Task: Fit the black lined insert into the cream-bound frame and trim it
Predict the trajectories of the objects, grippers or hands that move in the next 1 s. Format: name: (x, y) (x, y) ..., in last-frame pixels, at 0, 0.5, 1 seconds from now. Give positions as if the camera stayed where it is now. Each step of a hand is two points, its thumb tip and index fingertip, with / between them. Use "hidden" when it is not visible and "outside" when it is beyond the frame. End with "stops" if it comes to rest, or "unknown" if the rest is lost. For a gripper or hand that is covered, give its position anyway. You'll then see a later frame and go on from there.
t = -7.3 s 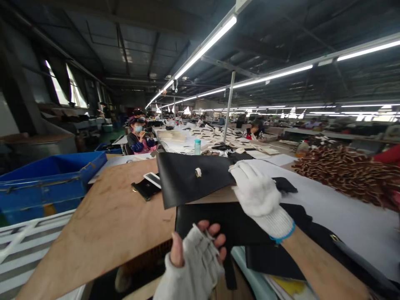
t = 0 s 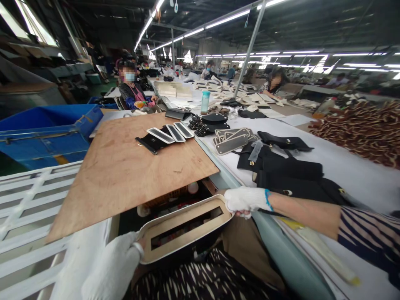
left hand: (151, 231)/(142, 253) (147, 236)/(141, 231) (150, 237)/(142, 243)
right hand: (224, 213)/(229, 212) (222, 208)/(229, 208) (221, 205)/(228, 211)

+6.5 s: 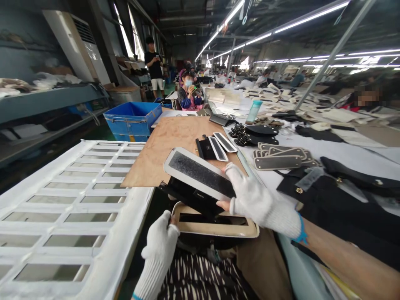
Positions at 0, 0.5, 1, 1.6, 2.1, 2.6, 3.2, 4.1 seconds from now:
black bag body with cream-bound slotted frame: (214, 223) (215, 226) (211, 228) (209, 227) (209, 228) (207, 227) (206, 228) (220, 225)
black lined insert with white-edged oblong top: (201, 178) (221, 197) (212, 211) (209, 214) (210, 221) (208, 220) (206, 219) (221, 220)
left hand: (171, 217)/(168, 212) (172, 216)/(169, 212) (171, 217)/(171, 213) (172, 215)/(172, 213) (173, 214)/(176, 219) (172, 214)/(169, 214) (175, 223)/(169, 210) (181, 213)/(179, 216)
right hand: (221, 200)/(222, 176) (245, 207)/(237, 189) (239, 221)/(225, 201) (238, 229)/(218, 214) (246, 234)/(221, 223) unknown

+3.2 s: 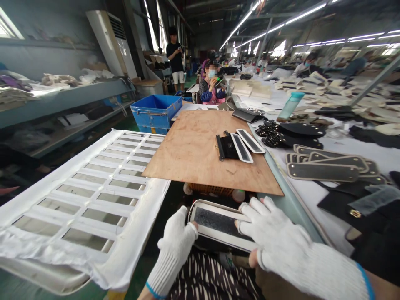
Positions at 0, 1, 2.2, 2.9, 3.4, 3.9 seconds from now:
black bag body with cream-bound slotted frame: (225, 235) (242, 236) (241, 234) (244, 231) (241, 230) (239, 230)
black lined insert with white-edged oblong top: (225, 226) (243, 231) (242, 229) (246, 227) (243, 228) (241, 229)
left hand: (191, 223)/(186, 208) (198, 213)/(196, 215) (194, 207)/(192, 217) (202, 212)/(194, 222) unknown
right hand: (250, 247)/(243, 232) (204, 227)/(195, 217) (203, 225)/(196, 220) (199, 222)/(194, 217) unknown

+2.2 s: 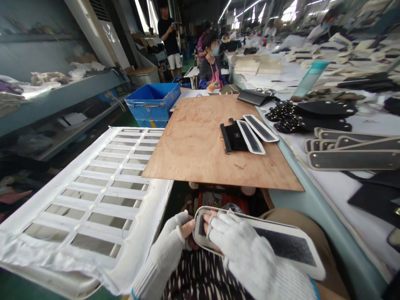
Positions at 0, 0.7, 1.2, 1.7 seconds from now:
left hand: (198, 218)/(197, 226) (209, 223)/(200, 235) unknown

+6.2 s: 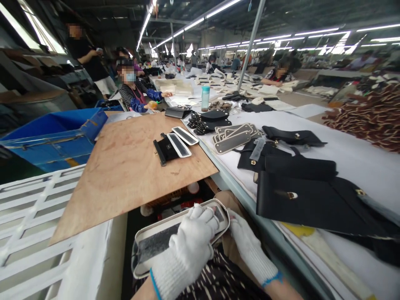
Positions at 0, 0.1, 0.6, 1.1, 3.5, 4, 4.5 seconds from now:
black bag body with cream-bound slotted frame: (180, 240) (179, 238) (184, 234) (179, 241) (181, 225) (176, 237) (178, 235)
black lined insert with white-edged oblong top: (180, 236) (179, 234) (185, 227) (179, 236) (181, 225) (176, 235) (178, 233)
left hand: (212, 234)/(222, 225) (212, 229)/(222, 223) (160, 263)/(178, 246) (204, 234)/(219, 227) (219, 233)/(222, 220) (204, 236)/(220, 223) (207, 235)/(225, 220)

